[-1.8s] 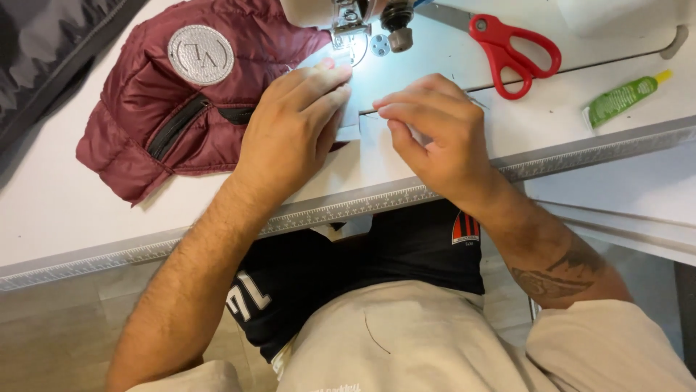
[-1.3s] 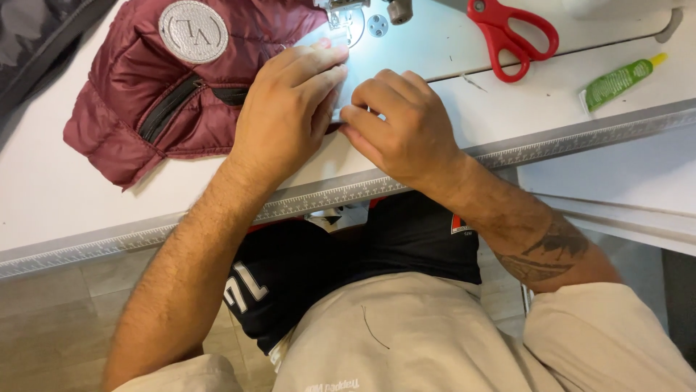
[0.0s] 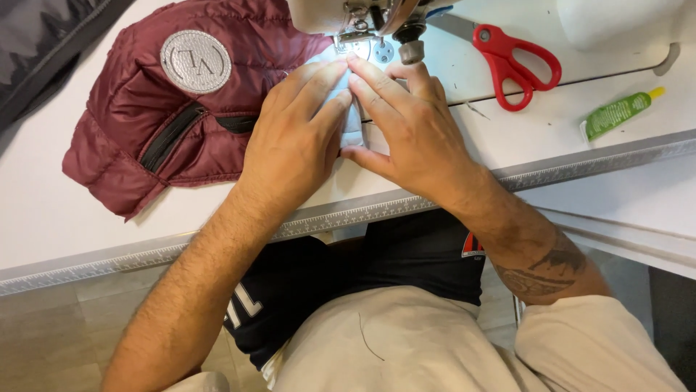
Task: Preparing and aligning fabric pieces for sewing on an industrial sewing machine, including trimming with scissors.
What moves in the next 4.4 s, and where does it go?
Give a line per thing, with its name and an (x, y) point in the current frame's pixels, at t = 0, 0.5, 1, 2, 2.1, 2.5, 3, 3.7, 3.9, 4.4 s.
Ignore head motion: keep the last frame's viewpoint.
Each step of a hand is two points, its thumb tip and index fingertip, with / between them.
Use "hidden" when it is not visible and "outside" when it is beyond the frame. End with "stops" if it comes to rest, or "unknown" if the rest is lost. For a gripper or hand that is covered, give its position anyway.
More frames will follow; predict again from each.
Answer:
left hand: (341, 103)/(345, 96) (337, 106)/(342, 93) (334, 106)/(342, 91) (333, 110)/(342, 94) (332, 109)/(340, 93) (337, 112)/(343, 97) (339, 114)/(344, 96) (343, 110)/(346, 94) (345, 111)/(347, 95) (347, 116)/(348, 100)

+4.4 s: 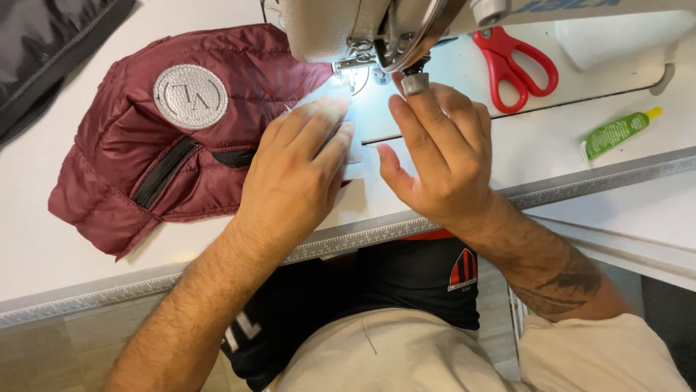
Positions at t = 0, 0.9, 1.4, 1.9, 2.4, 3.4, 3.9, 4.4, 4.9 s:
maroon quilted fabric piece with zipper and round patch: (191, 142) (202, 142) (207, 148) (206, 147) (210, 147) stops
left hand: (348, 146)/(348, 130) (347, 131)/(349, 113) (346, 166)/(333, 151) (329, 141)/(336, 122) (326, 145)/(317, 160) (320, 144)/(306, 165) (348, 140)/(340, 161) (357, 141)/(350, 157) (353, 149)/(347, 153)
right hand: (382, 138)/(395, 101) (372, 152)/(372, 150) (363, 138)/(373, 143) (384, 136)/(385, 141) (363, 158)/(375, 165) (359, 143)/(371, 145) (371, 135)/(368, 144) (369, 134)/(365, 142) (368, 136)/(360, 142)

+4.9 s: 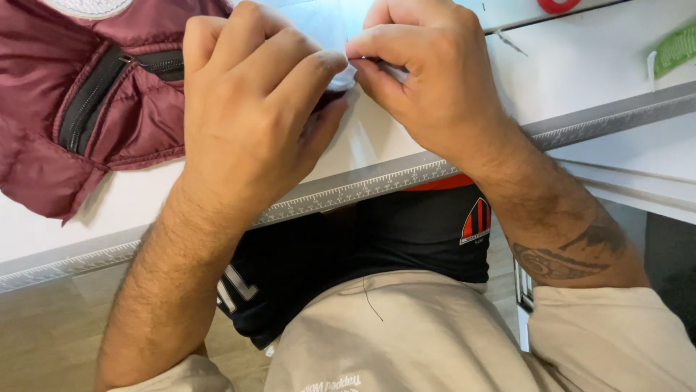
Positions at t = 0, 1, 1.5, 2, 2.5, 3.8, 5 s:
maroon quilted fabric piece with zipper and round patch: (126, 60) (123, 61) (121, 60) (126, 57) (133, 49) (104, 3) outside
left hand: (337, 67)/(329, 72) (315, 62)/(317, 102) (319, 66)/(309, 102) (330, 67)/(307, 66) (342, 71)/(316, 62) (319, 46)/outside outside/(272, 31)
right hand: (359, 51)/(349, 59) (368, 61)/(363, 66) (344, 84)/(357, 90) (351, 84)/(355, 81) (351, 86)/(345, 53) (372, 44)/(366, 23) (363, 62)/(353, 21)

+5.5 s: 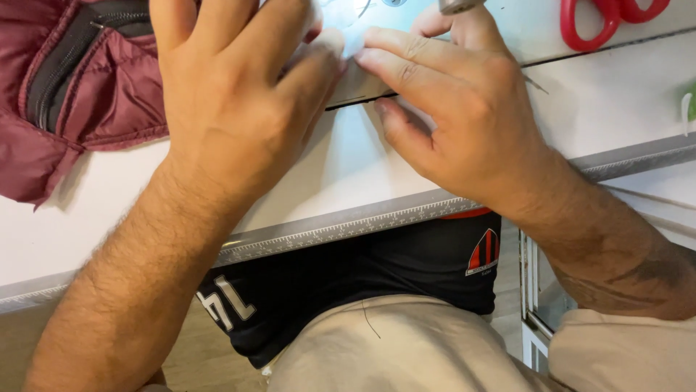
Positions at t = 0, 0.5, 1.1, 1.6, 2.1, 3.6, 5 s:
maroon quilted fabric piece with zipper and round patch: (96, 38) (119, 76) (115, 75) (89, 47) (77, 17) outside (82, 11)
left hand: (332, 20)/(305, 65) (310, 36)/(292, 44) (309, 32)/(305, 72) (328, 39)/(318, 53) (312, 54)/(315, 46) (327, 5)/(290, 38) outside/(297, 32)
right hand: (389, 88)/(361, 55) (400, 83)/(364, 54) (405, 82)/(361, 51) (387, 89)/(365, 52) (370, 104)/(344, 55) (386, 88)/(363, 44) (375, 98)/(354, 32)

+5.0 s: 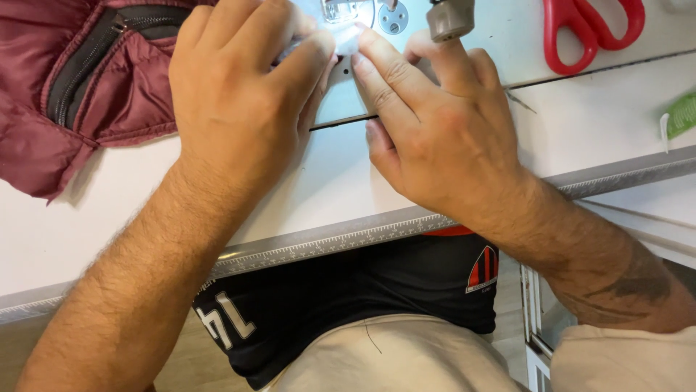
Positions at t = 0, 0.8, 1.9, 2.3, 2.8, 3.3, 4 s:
maroon quilted fabric piece with zipper and round patch: (120, 38) (115, 41) (105, 31) (99, 12) (97, 6) (95, 7) (93, 14)
left hand: (322, 29)/(306, 58) (327, 42)/(309, 65) (301, 66)/(318, 46) (288, 64)/(317, 35) (294, 51)/(318, 22) (294, 55)/(309, 15) (294, 73)/(312, 24)
right hand: (375, 116)/(356, 58) (377, 121)/(349, 77) (360, 129)/(345, 72) (362, 128)/(341, 62) (401, 105)/(418, 40) (395, 101)/(415, 33) (398, 99)/(418, 33)

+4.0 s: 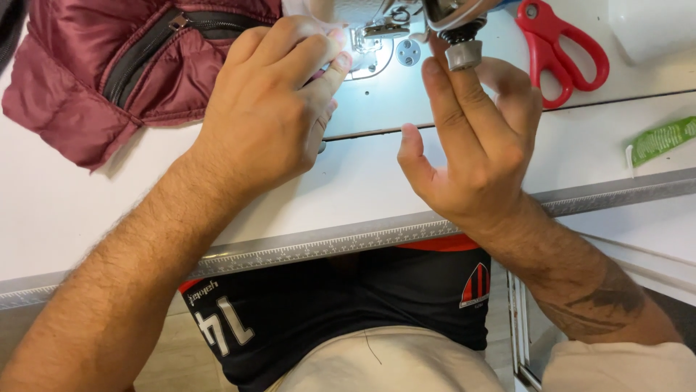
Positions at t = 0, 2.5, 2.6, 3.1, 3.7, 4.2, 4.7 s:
maroon quilted fabric piece with zipper and round patch: (174, 33) (164, 287) (166, 293) (189, 267) (228, 221) (234, 211) (247, 197)
red-handled scissors: (548, 35) (548, 35) (547, 50) (537, 72) (373, 246) (274, 188) (258, 143)
left hand: (326, 91)/(345, 53) (157, 207)/(135, 140) (170, 198)/(160, 151) (213, 175)/(224, 175) (229, 41)/(226, 49) (231, 25)/(234, 33) outside/(229, 5)
right hand: (413, 116)/(433, 65) (608, 75)/(605, 74) (526, 103)/(533, 62) (535, 101)/(569, 14) (404, 228)/(402, 151) (327, 193)/(336, 120) (326, 151)/(316, 96)

